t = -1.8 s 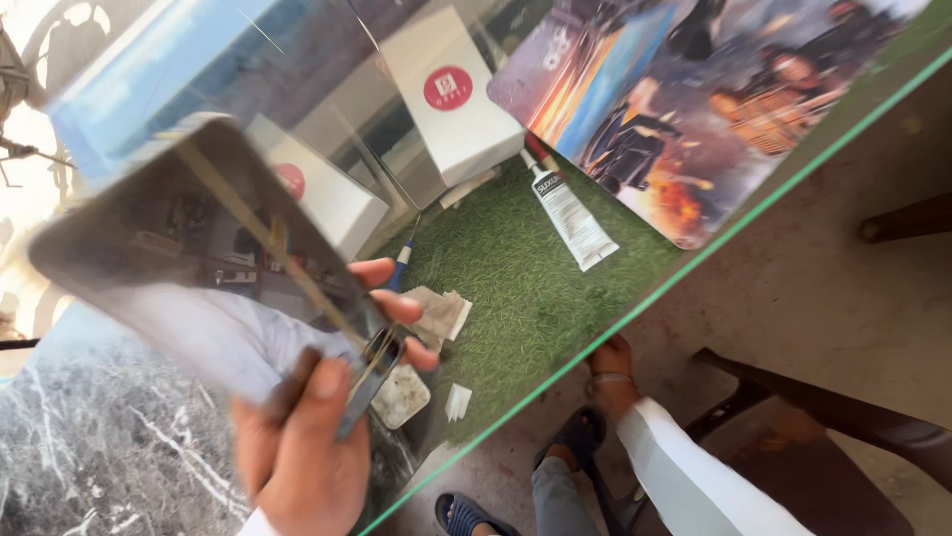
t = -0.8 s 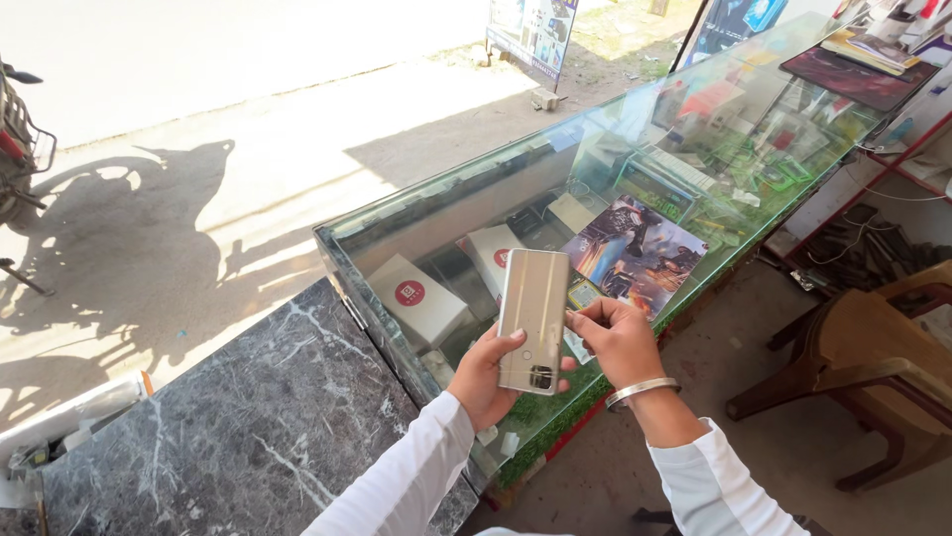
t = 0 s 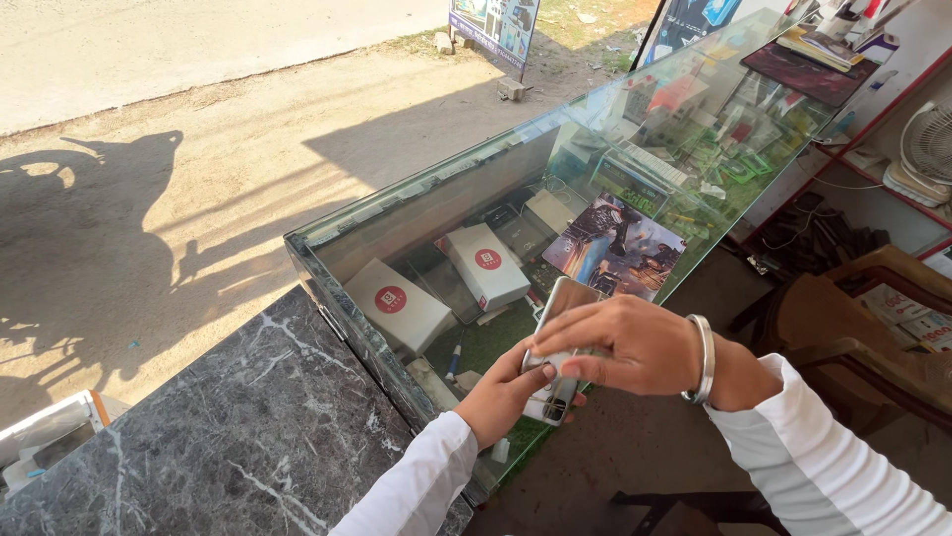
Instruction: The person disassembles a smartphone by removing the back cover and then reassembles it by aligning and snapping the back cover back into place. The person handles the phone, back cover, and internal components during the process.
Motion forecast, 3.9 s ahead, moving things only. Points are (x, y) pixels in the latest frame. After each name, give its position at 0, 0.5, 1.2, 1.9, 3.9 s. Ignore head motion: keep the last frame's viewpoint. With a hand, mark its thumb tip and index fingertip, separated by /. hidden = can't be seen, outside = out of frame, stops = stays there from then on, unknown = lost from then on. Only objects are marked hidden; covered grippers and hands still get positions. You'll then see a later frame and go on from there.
silver smartphone: (559, 351) (541, 328) (537, 333) (508, 336) hidden
yellow rubber band: (584, 344) (595, 336) (548, 334) (512, 341) hidden
left hand: (550, 365)/(565, 337) (538, 358)/(551, 331) (529, 351)/(535, 318) (481, 332)/(511, 312) (282, 413)/(296, 398)
right hand: (602, 343)/(573, 337) (694, 283)/(629, 285) (586, 336)/(583, 320) (570, 356)/(565, 336) (490, 457)/(488, 454)

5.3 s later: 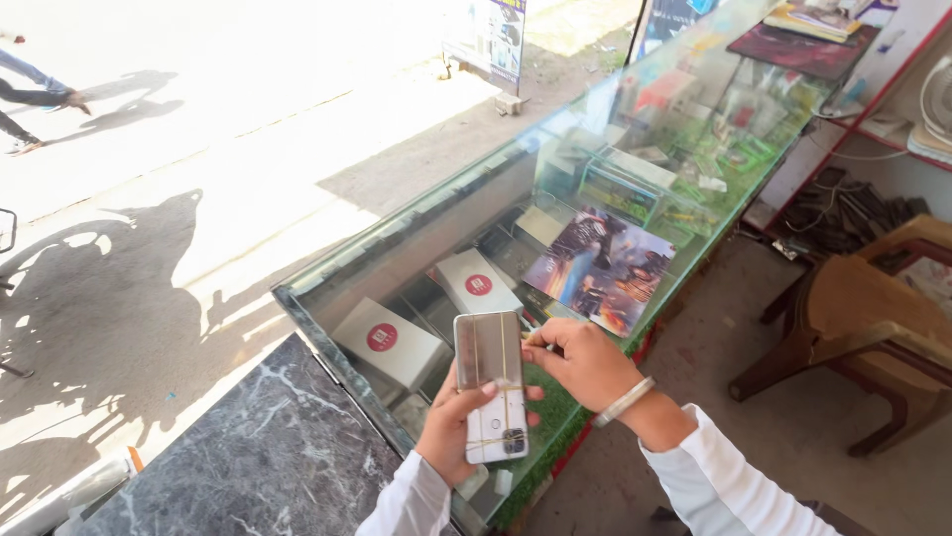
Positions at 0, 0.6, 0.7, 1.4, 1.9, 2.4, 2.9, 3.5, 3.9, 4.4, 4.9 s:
silver smartphone: (491, 386) (480, 385) (487, 396) (494, 417) (536, 435) (527, 455) (559, 472) outside (607, 455) (493, 386) (493, 386)
yellow rubber band: (527, 342) (523, 359) (538, 375) (557, 389) hidden hidden hidden hidden hidden hidden hidden
left hand: (491, 387)/(501, 341) (483, 385)/(510, 359) (481, 389)/(517, 369) (483, 416)/(515, 358) (479, 475)/(527, 417) (503, 492)/(531, 436) (545, 523)/(549, 456) outside/(638, 525) outside/(513, 506) outside (537, 444)/(523, 451)
right hand: (527, 352)/(528, 347) (536, 353)/(534, 366) (558, 340)/(557, 357) (642, 386)/(615, 421) (592, 457)/(532, 405) (594, 370)/(573, 355) (576, 395)/(572, 442) (655, 535)/(618, 523) (619, 468)/(619, 463) (548, 456)/(543, 441) (653, 447)/(647, 438)

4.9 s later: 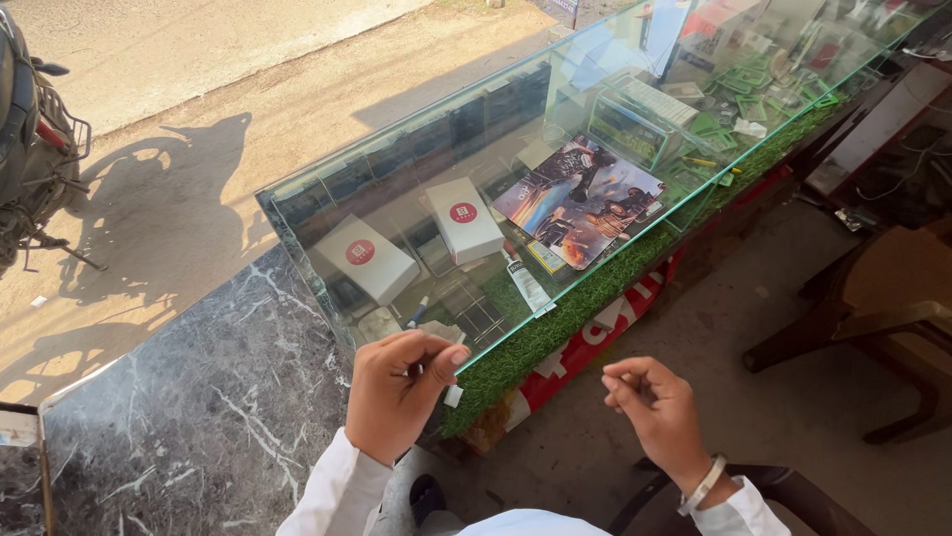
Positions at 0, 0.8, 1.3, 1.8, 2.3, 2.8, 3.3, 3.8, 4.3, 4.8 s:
printed mouse pad: (579, 201) (579, 201) (579, 201) (578, 199) (712, 123) (499, 209) (427, 141) (177, 90) outside (543, 237)
left hand: (464, 351)/(455, 358) (470, 308)/(469, 304) (473, 321)/(471, 296) (415, 295)/(409, 274) (399, 290)/(396, 275) (413, 289)/(412, 275) (435, 293)/(437, 281) (436, 290)/(442, 280) (432, 291)/(438, 279) (389, 277)/(389, 264)
right hand: (610, 383)/(608, 375) (469, 282)/(469, 278) (463, 278)/(467, 273) (530, 270)/(512, 221) (631, 141)/(639, 105) (454, 285)/(441, 233) (359, 171)/(365, 133) (216, 39)/(209, 44) outside (508, 289)/(487, 279)

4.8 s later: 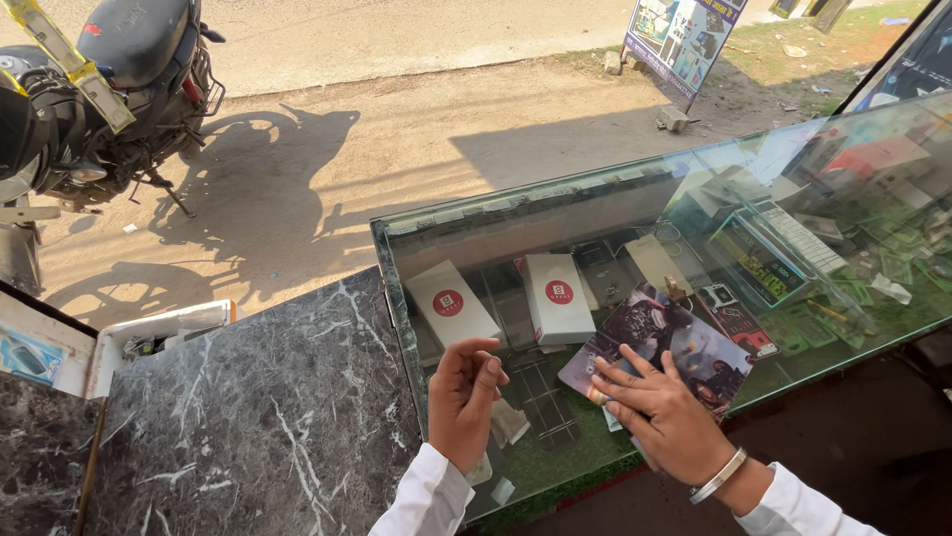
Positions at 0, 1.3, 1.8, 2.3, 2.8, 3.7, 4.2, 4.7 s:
printed mouse pad: (657, 362) (491, 126) (711, 291) (579, 414) (512, 407) (511, 407) (550, 415) (546, 412)
left hand: (495, 362)/(497, 347) (495, 434)/(494, 423) (489, 438)/(485, 423) (559, 519)/(548, 464) (482, 517)/(490, 485) (493, 489)/(512, 470) (610, 419)/(614, 396) (603, 421)/(597, 399)
right hand: (607, 405)/(584, 384) (552, 56)/(539, 62) (685, 311)/(674, 293) (626, 388)/(631, 340) (557, 450)/(573, 398) (738, 346)/(734, 334) (751, 341)/(743, 336) (750, 342)/(743, 334)

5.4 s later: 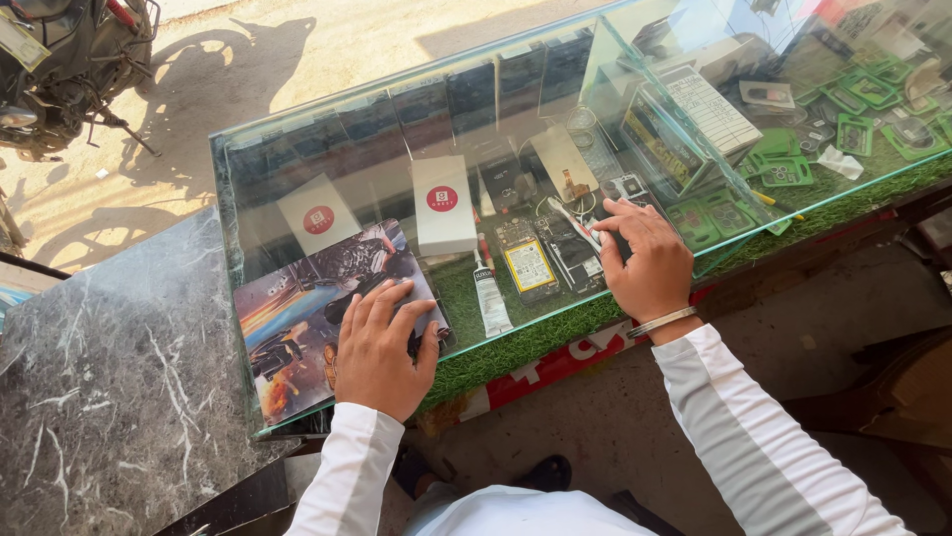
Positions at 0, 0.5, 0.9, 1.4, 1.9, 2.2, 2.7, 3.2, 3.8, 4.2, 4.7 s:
left hand: (430, 326)/(427, 306) (433, 327)/(429, 305) (435, 327)/(431, 307) (436, 328)/(431, 307) (450, 340)/(445, 319) (455, 356)/(455, 332) (460, 356)/(459, 331) (474, 309)/(467, 275) (586, 340)/(584, 249) (606, 389)/(618, 365) (495, 337)/(477, 310)
right hand: (608, 234)/(598, 226) (611, 233)/(600, 227) (611, 233)/(600, 227) (610, 233)/(601, 228) (613, 235)/(609, 230) (601, 239)/(612, 230) (589, 247)/(597, 222) (582, 303)/(586, 253) (628, 316)/(607, 249) (617, 314)/(611, 243) (600, 310)/(617, 244)

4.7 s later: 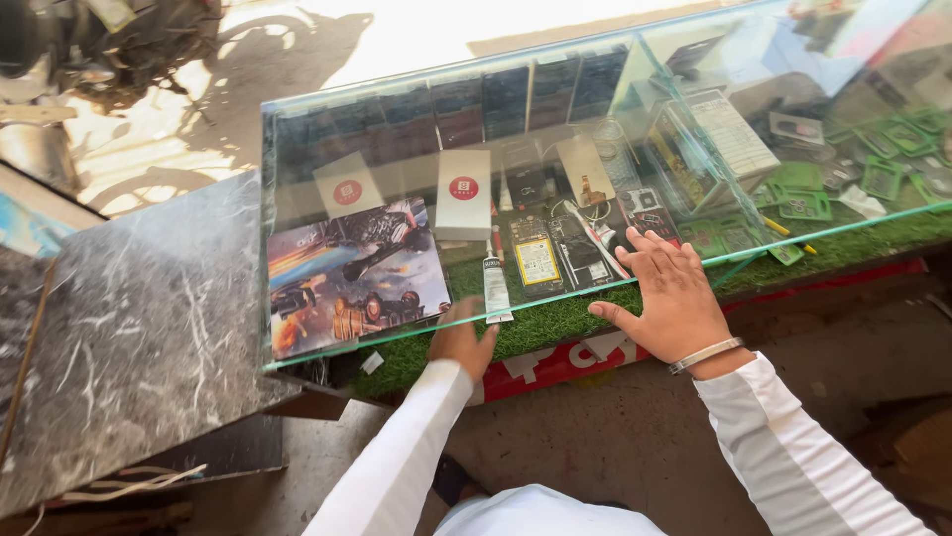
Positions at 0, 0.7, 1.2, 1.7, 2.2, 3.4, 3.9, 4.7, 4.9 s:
white box with red logo: (463, 191) (463, 191) (464, 187) (470, 174) (484, 163) stops
left hand: (496, 327)/(482, 298) (492, 300)/(471, 263) (471, 233)/(434, 233) (458, 203)/(437, 233) (486, 198)/(472, 206) (480, 233)/(465, 226) (559, 329)/(568, 307) (548, 271)/(522, 225) (546, 272)/(519, 231)
right hand: (597, 310)/(621, 249) (597, 311)/(634, 259) (621, 237)/(639, 241) (618, 248)/(630, 243) (618, 251)/(628, 242) (624, 248)/(637, 241) (733, 192)/(736, 185) (674, 193)/(689, 190) (685, 185)/(711, 172)

